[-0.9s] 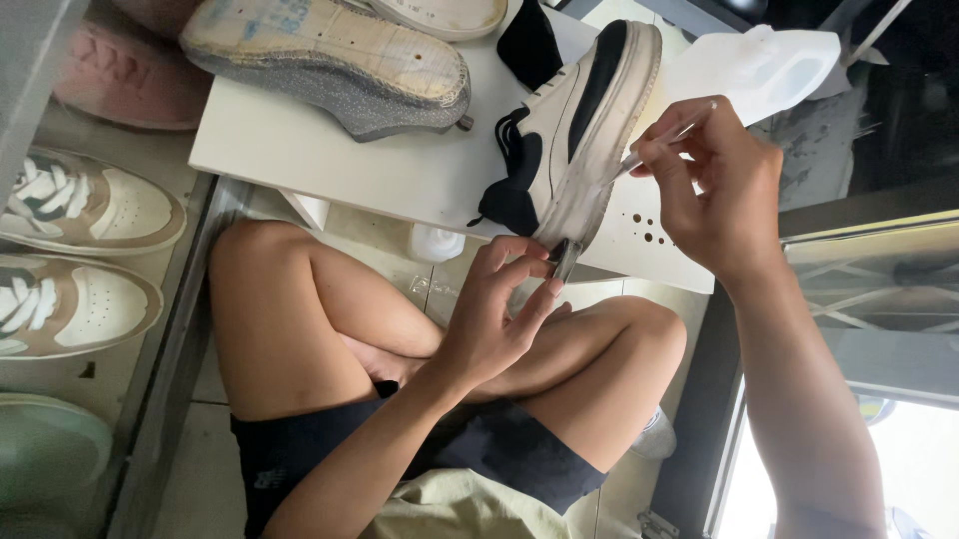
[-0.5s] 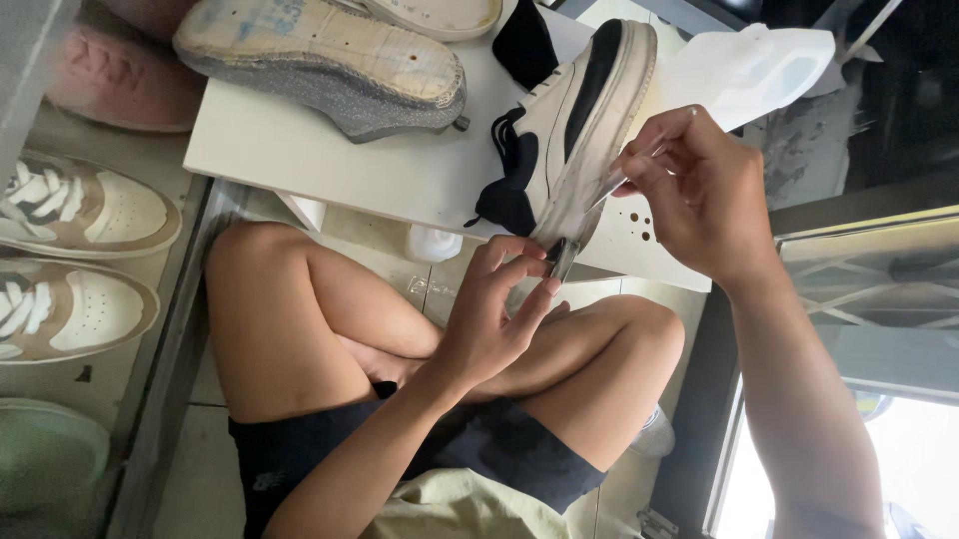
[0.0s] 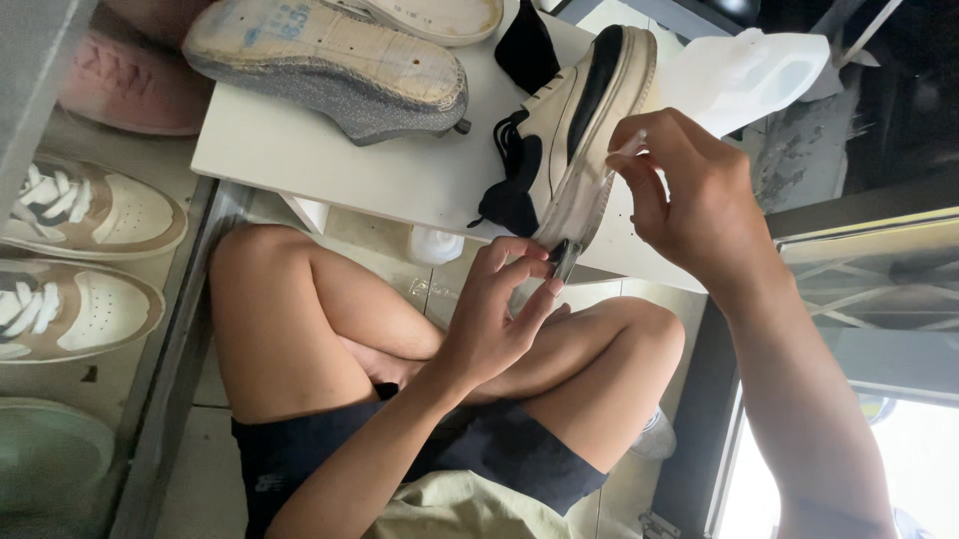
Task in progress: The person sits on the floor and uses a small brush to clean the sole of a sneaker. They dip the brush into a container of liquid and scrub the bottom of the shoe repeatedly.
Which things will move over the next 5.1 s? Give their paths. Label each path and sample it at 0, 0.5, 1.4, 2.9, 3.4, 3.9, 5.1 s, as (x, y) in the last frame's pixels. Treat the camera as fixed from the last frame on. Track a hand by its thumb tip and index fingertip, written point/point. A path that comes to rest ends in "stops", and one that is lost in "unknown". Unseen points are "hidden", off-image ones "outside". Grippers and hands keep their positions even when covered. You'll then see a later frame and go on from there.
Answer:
small thin brush with white tip: (629, 148) (636, 155) (642, 145) outside (789, 21) (781, 26) (833, 62)
right hand: (626, 149)/(624, 153) (630, 144)/(645, 147) (653, 146)/(642, 140) outside outside/(786, 9) (770, 17)/(764, 29) (857, 65)/(851, 61)

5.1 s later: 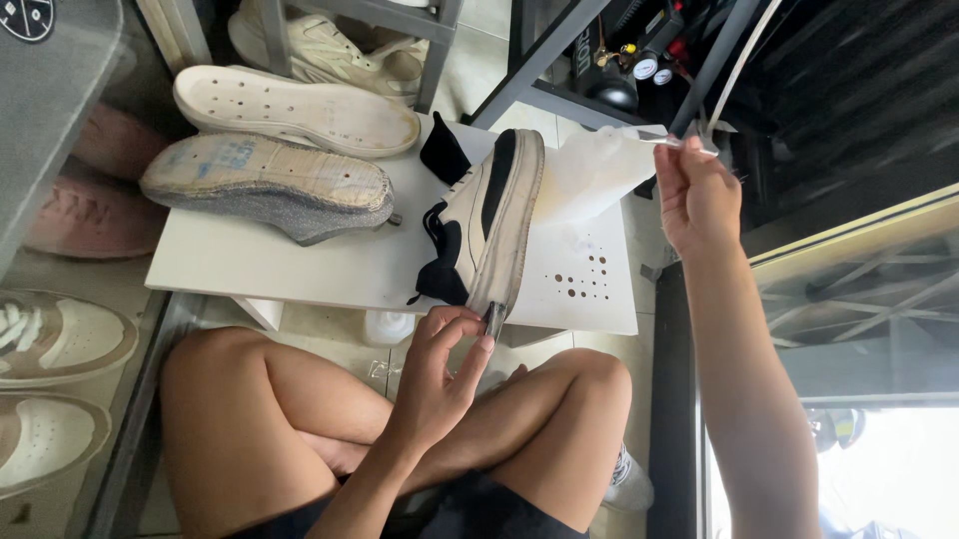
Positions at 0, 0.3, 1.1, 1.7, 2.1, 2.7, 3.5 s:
small thin brush with white tip: (671, 142) (660, 159) (539, 290) (546, 280) (546, 317) (542, 339) (532, 372)
left hand: (486, 341)/(486, 339) (488, 341)/(488, 339) (491, 349)/(498, 330) (488, 346)/(496, 325) (494, 353)/(498, 330) stops
right hand: (687, 143)/(683, 140) (678, 151)/(665, 158) (559, 270)/(556, 263) (576, 265)/(579, 259) (582, 319)/(589, 313) (575, 352)/(584, 345) (565, 385)/(572, 407)

